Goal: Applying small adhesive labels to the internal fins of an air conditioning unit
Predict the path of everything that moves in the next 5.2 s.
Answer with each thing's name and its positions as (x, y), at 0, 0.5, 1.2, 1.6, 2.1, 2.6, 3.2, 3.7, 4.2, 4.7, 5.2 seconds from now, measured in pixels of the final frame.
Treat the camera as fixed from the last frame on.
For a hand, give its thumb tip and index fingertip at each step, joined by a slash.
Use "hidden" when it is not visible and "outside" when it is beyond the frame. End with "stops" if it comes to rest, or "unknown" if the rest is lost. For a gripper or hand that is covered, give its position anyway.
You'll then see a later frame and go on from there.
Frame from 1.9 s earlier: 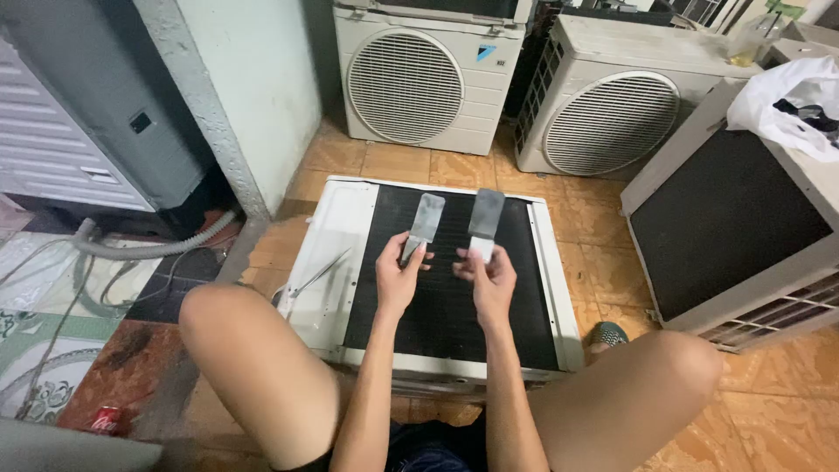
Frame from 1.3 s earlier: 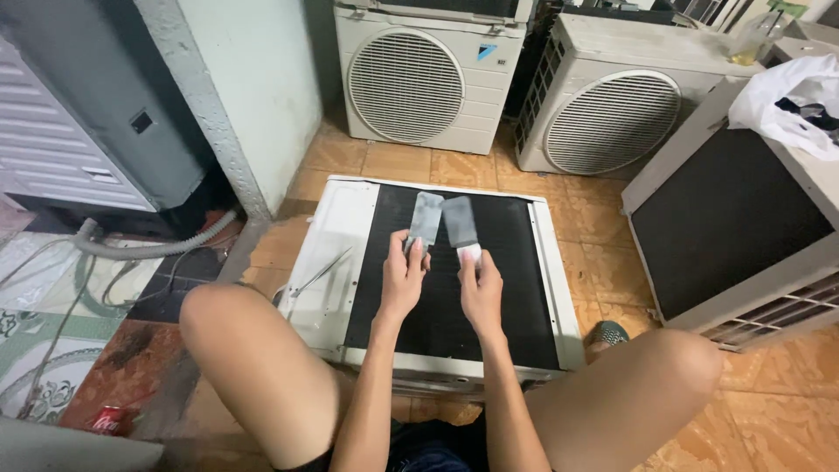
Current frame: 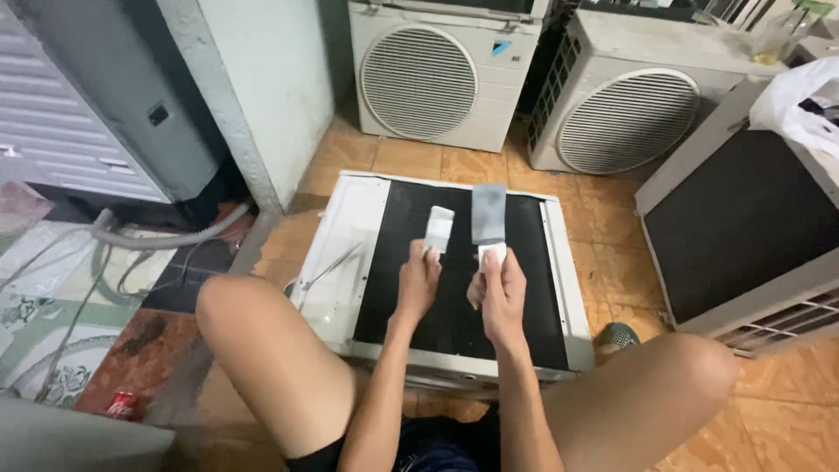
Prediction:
metal scraper blade with white end: (489, 232) (494, 232) (465, 239) (470, 239) (465, 241) (462, 241) (463, 242) (464, 242) (467, 241) (463, 244) (459, 243)
right hand: (492, 254)/(480, 262) (496, 255)/(482, 260) (468, 260)/(457, 269) (471, 260)/(461, 266) (467, 261)/(455, 268) (465, 262)/(454, 271) (462, 262)/(453, 273) (463, 263)/(453, 273) (471, 260)/(459, 268) (466, 264)/(457, 276) (458, 264)/(452, 277)

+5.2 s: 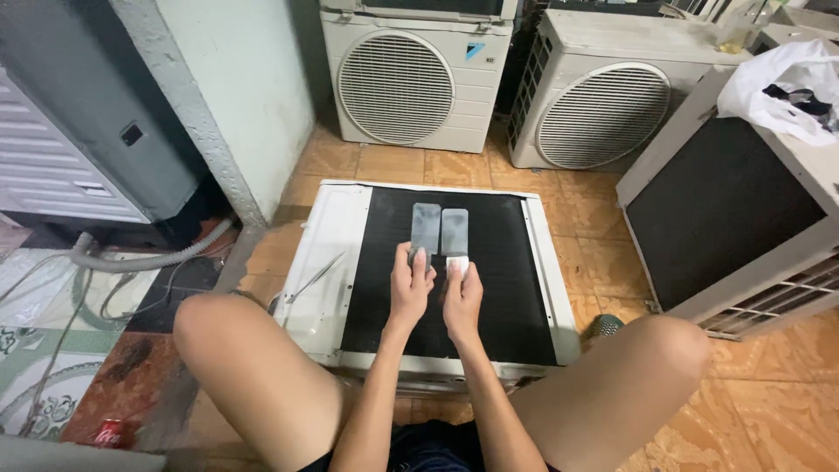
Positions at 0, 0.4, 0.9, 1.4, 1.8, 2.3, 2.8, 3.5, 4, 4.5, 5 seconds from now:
gray metal scraper blade: (423, 237) (427, 236) (430, 238) (428, 237) (434, 242) (431, 236) (422, 233) (434, 241) (444, 244) (485, 256) (639, 334)
metal scraper blade with white end: (455, 244) (455, 244) (457, 245) (473, 237) (483, 236) (456, 249) (451, 254) (488, 233) (489, 239) (469, 234) (479, 257)
left hand: (417, 253)/(425, 251) (422, 254)/(422, 248) (424, 256)/(427, 253) (421, 257)/(424, 251) (428, 258)/(431, 256) (422, 256)/(430, 254) (413, 250)/(423, 250) (428, 261)/(424, 256) (438, 260)/(435, 260) (488, 283)/(488, 278) (621, 342)/(620, 331)
right hand: (454, 265)/(449, 279) (452, 264)/(445, 277) (457, 265)/(449, 276) (474, 260)/(463, 265) (483, 256)/(471, 262) (453, 271)/(449, 283) (450, 272)/(450, 285) (488, 258)/(477, 269) (489, 264)/(477, 268) (470, 266)/(462, 273) (480, 271)/(467, 277)

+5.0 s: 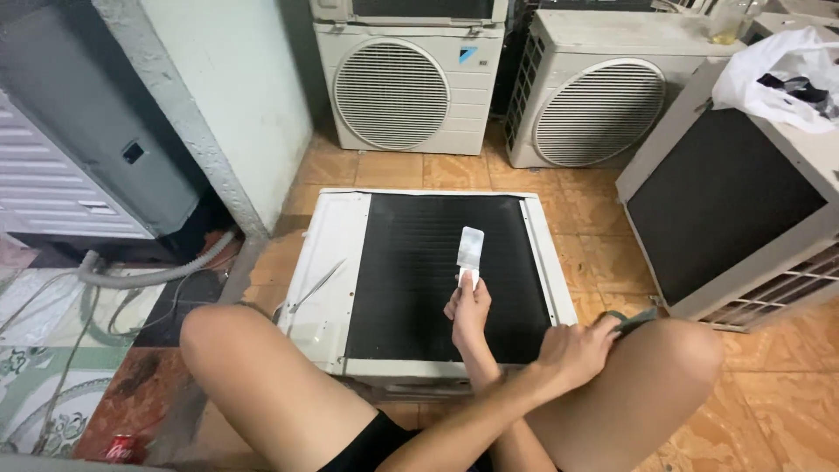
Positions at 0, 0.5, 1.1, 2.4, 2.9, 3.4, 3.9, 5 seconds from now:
gray metal scraper blade: (629, 325) (554, 270) (394, 266) (406, 264) (402, 264) (403, 265) (402, 269) (432, 286)
metal scraper blade with white end: (469, 258) (480, 249) (498, 274) (485, 272) stops
left hand: (612, 334)/(610, 323) (547, 296)/(552, 285) (417, 256)/(409, 253) (433, 264)/(424, 254) (429, 256)/(425, 256) (429, 264)/(422, 255) (414, 257)/(418, 248) (421, 299)/(431, 269)
right hand: (470, 273)/(458, 279) (528, 286)/(504, 272) (471, 260)/(478, 264) (457, 261)/(460, 272) (464, 261)/(464, 284) (461, 262)/(460, 289) (456, 266)/(459, 257) (475, 270)/(467, 250)

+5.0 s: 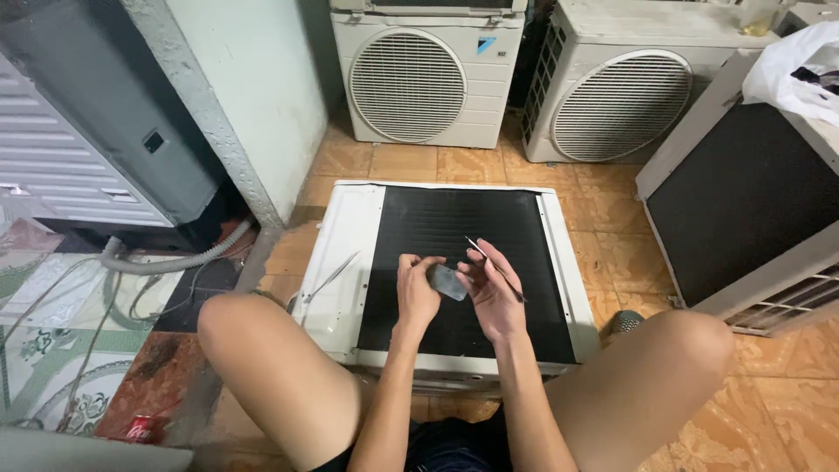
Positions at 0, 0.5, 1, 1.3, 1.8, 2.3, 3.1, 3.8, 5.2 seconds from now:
gray metal scraper blade: (444, 279) (446, 280) (436, 267) (435, 250) (420, 266) (416, 271) (426, 270) stops
metal scraper blade with white end: (494, 267) (488, 269) (477, 280) (490, 276) (501, 248) (496, 263) (484, 266) (462, 278) (461, 277)
left hand: (433, 291)/(444, 262) (432, 286)/(446, 258) (420, 277)/(426, 247) (465, 294)/(452, 239) (421, 249)/(431, 239) (435, 261)/(428, 251) (451, 274)/(429, 257) (449, 267)/(441, 286) (446, 269)/(438, 287)
right hand: (489, 264)/(481, 243) (475, 265)/(473, 244) (445, 278)/(463, 256) (462, 268)/(479, 250) (466, 270)/(521, 238) (472, 260)/(490, 249) (456, 274)/(465, 274) (453, 282)/(458, 282) (452, 279)/(454, 288)

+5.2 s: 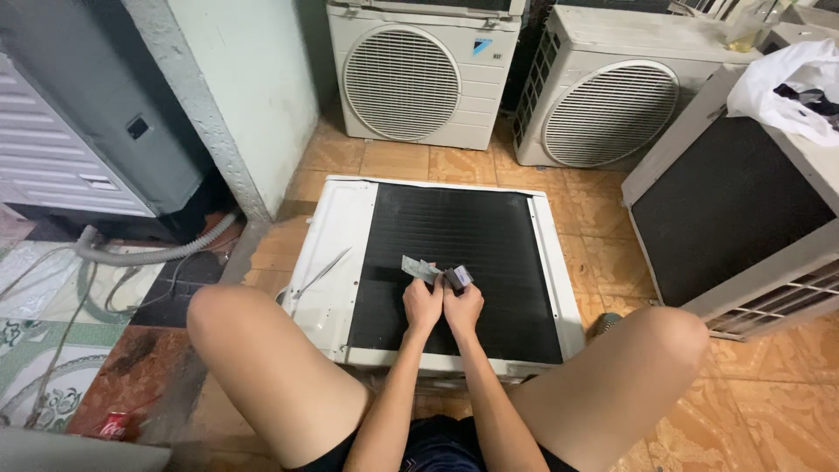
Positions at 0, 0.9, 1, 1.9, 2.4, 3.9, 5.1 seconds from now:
metal scraper blade with white end: (458, 278) (478, 279) (475, 281) (458, 282) (453, 289) (474, 265) (466, 267)
left hand: (444, 269)/(435, 287) (443, 274)/(431, 268) (448, 276)/(436, 277) (443, 271)/(436, 281) (442, 272)/(433, 277) (433, 270)/(425, 282) (435, 277)/(428, 288)
right hand: (448, 280)/(450, 289) (462, 267)/(451, 297) (447, 268)/(451, 273) (444, 284)/(452, 274) (446, 284)/(447, 274) (455, 277)/(463, 282) (450, 279)/(453, 285)

